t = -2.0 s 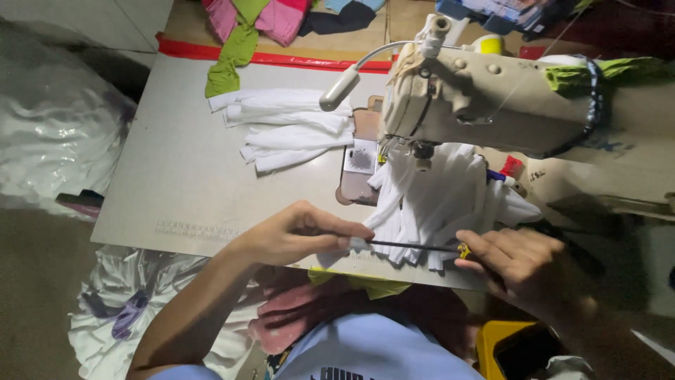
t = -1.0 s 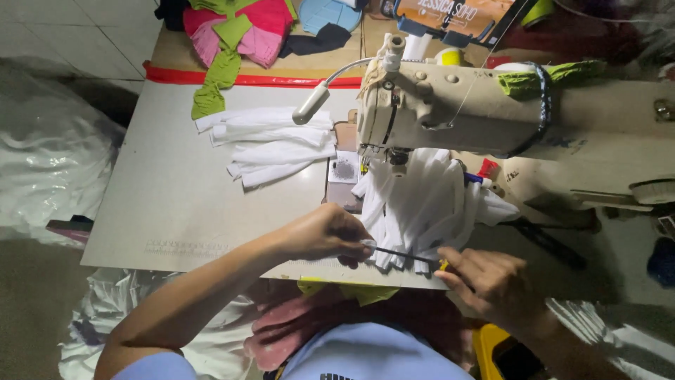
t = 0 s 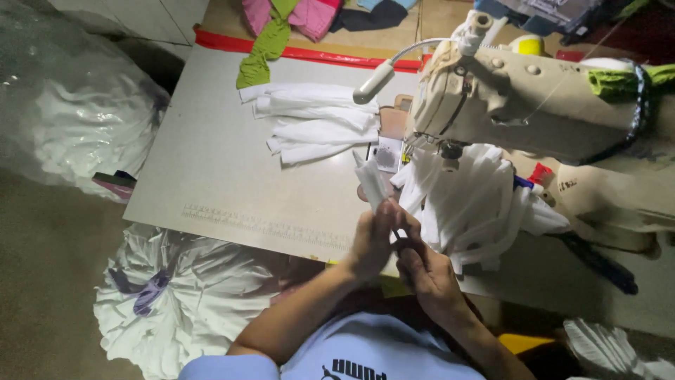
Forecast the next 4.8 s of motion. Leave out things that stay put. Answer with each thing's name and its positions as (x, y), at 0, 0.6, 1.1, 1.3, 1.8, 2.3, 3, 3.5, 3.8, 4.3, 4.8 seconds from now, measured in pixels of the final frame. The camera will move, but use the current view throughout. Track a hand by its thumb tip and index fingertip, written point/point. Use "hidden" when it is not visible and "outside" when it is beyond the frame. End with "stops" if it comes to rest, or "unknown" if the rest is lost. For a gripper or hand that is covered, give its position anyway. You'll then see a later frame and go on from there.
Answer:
screwdriver with yellow and black handle: (399, 232) (382, 236) (408, 239) (388, 260) (640, 249) (559, 203) (462, 247) (469, 240) (467, 241) (478, 246) (487, 231)
white fabric strip: (372, 186) (355, 191) (398, 203) (295, 161) (500, 263) (455, 218) hidden hidden hidden hidden hidden
white fabric strip: hidden hidden hidden hidden hidden hidden (342, 132) (353, 221) (355, 231) (358, 237) (388, 230)
left hand: (389, 204)/(399, 227) (342, 170)/(367, 188) (408, 230)/(434, 250) (294, 156)/(310, 159) (392, 312)/(372, 315) (396, 224)/(405, 222) (359, 125)/(356, 111) (356, 217)/(359, 222) (357, 219)/(361, 222) (368, 227)/(373, 228) (395, 230)/(413, 221)
right hand: (408, 251)/(393, 253) (392, 253)/(380, 254) (413, 244)/(397, 273) (403, 290)/(393, 293) (546, 251)/(582, 252) (493, 224)/(524, 209) (458, 277)/(471, 261) (483, 258)/(494, 230) (481, 257)/(493, 228) (495, 261)/(506, 230) (504, 241)/(512, 218)

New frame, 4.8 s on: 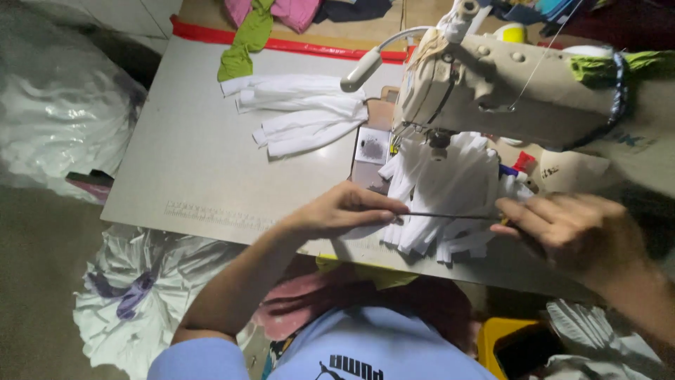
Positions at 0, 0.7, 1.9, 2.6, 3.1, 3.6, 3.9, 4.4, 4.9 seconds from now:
screwdriver with yellow and black handle: (480, 217) (442, 221) (391, 233) (384, 241) (374, 261) (573, 230) (560, 208) (468, 210) (456, 221)
white fabric strip: (382, 220) (370, 178) (371, 190) (360, 196) (321, 200) (447, 250) (434, 246) hidden hidden
white fabric strip: hidden hidden hidden hidden hidden hidden hidden (322, 132) (341, 219)
left hand: (389, 219)/(407, 210) (386, 181)/(387, 150) (385, 207)/(405, 213) (359, 204)/(388, 218) (354, 194)/(340, 171) (406, 284)/(394, 296) (388, 303)/(368, 303) (342, 126)/(334, 125) (345, 185)/(350, 169)
right hand: (497, 227)/(504, 204) (452, 242)/(449, 222) (400, 248)/(385, 250) (397, 259)/(379, 260) (385, 284)/(379, 287) (491, 225)/(524, 236) (485, 199)/(523, 210) (454, 219)/(471, 218) (469, 241)/(477, 213)

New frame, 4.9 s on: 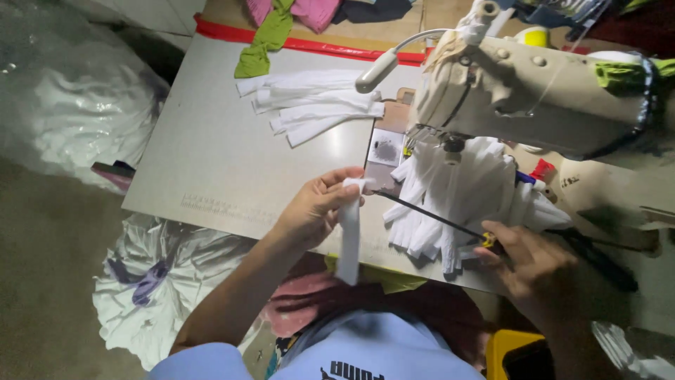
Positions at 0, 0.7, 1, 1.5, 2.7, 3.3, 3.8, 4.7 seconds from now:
screwdriver with yellow and black handle: (466, 231) (467, 231) (468, 232) (469, 235) (492, 250) (484, 254) (447, 262) (400, 243)
white fabric strip: (350, 224) (352, 214) (350, 219) (356, 220) (390, 239) (389, 245) (409, 250) (379, 179)
left hand: (355, 190)/(362, 174) (354, 216)/(354, 198) (354, 216)/(354, 197) (363, 221)/(362, 203) (400, 237)/(404, 231) (408, 246)/(411, 240) (409, 255)/(426, 254) (387, 202)/(396, 227)
right hand: (479, 253)/(489, 224) (482, 246)/(492, 218) (483, 244)/(493, 217) (483, 248)/(493, 221) (511, 262)/(519, 234) (495, 267)/(502, 240) (456, 274)/(462, 249) (409, 266)/(404, 279)

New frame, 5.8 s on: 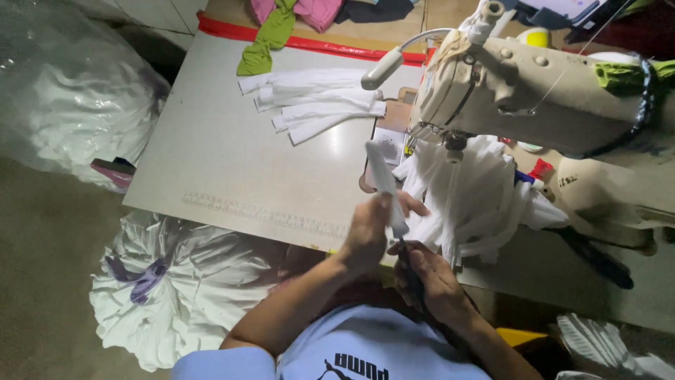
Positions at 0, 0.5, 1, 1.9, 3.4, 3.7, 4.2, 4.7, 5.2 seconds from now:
screwdriver with yellow and black handle: (402, 242) (385, 245) (551, 230) (466, 209) (472, 219) (473, 221) (474, 223) (478, 225) (482, 231)
white fabric strip: (386, 188) (363, 181) (465, 253) hidden hidden hidden hidden hidden hidden
white fabric strip: hidden hidden hidden (346, 113) (356, 205) (359, 202) (362, 202) (362, 208) (363, 214)
left hand: (384, 195)/(416, 217) (363, 176)/(385, 187) (431, 277)/(413, 282) (360, 120)/(364, 121) (358, 194)/(365, 199) (360, 193)/(367, 199) (366, 195)/(368, 206) (364, 196)/(368, 205) (371, 205)/(372, 211)
right hand: (413, 251)/(391, 256) (401, 255)/(384, 273) (525, 243)/(506, 252) (469, 226)/(474, 219) (481, 230)/(495, 210) (483, 235)/(498, 211) (486, 237)/(499, 213) (490, 237)/(505, 215) (492, 243)/(511, 218)

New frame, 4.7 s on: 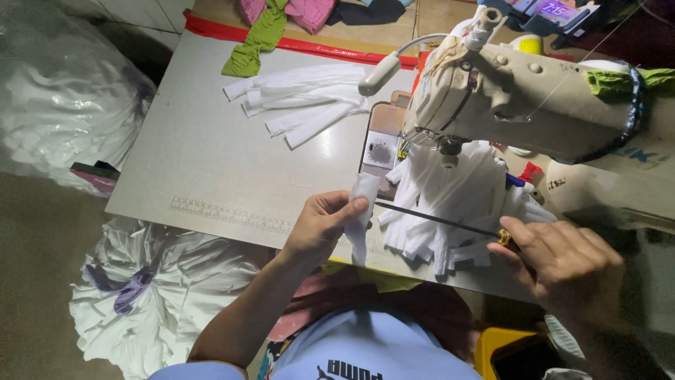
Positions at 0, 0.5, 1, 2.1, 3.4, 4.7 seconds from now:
screwdriver with yellow and black handle: (478, 231) (482, 237) (524, 248) (519, 248) (476, 256) (392, 236)
white fabric strip: (361, 215) (362, 221) (368, 214) (375, 215) (392, 227) (374, 190)
left hand: (363, 203)/(367, 212) (370, 213)/(372, 219) (383, 221)/(389, 217) (391, 209)/(397, 214) (421, 227)/(426, 217) (393, 214)/(407, 238)
right hand: (490, 244)/(505, 221) (493, 249)/(511, 225) (545, 262)/(565, 237) (538, 260)/(560, 236) (489, 271)/(497, 246) (405, 255)/(387, 251)

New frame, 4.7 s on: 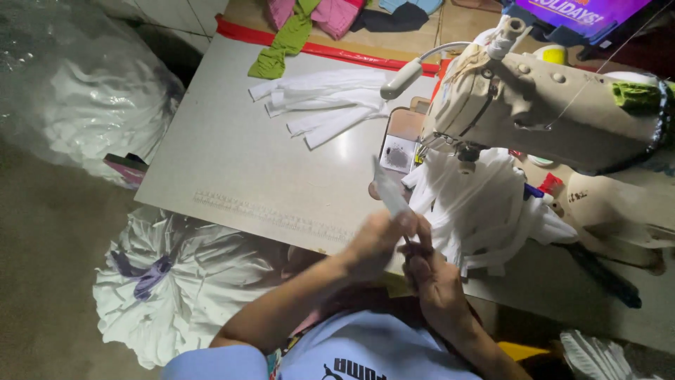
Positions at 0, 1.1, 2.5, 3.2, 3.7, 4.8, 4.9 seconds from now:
screwdriver with yellow and black handle: (406, 239) (402, 239) (536, 204) (516, 221) (515, 227) (476, 241) (460, 226)
white fabric strip: (390, 193) (390, 197) hidden (414, 207) stops
white fabric strip: hidden hidden hidden hidden hidden (359, 157) (405, 234)
pink and red cloth: (327, 15) (327, 15) (327, 15) outside (294, 6) stops
lime green cloth: (289, 38) (289, 38) (289, 38) (302, 19) (278, 33) stops
left hand: (409, 215)/(422, 240) (400, 229)/(431, 250) (347, 78)/(347, 78) (293, 19)/(302, 16) (329, 61)/(336, 62) (371, 180)/(375, 177) (392, 244)/(401, 239)
right hand: (419, 258)/(401, 253) (409, 241)/(389, 240) (509, 214)/(526, 215) (504, 218)/(516, 221) (505, 222)/(515, 228) (441, 260)/(441, 270) (422, 259)/(433, 264)

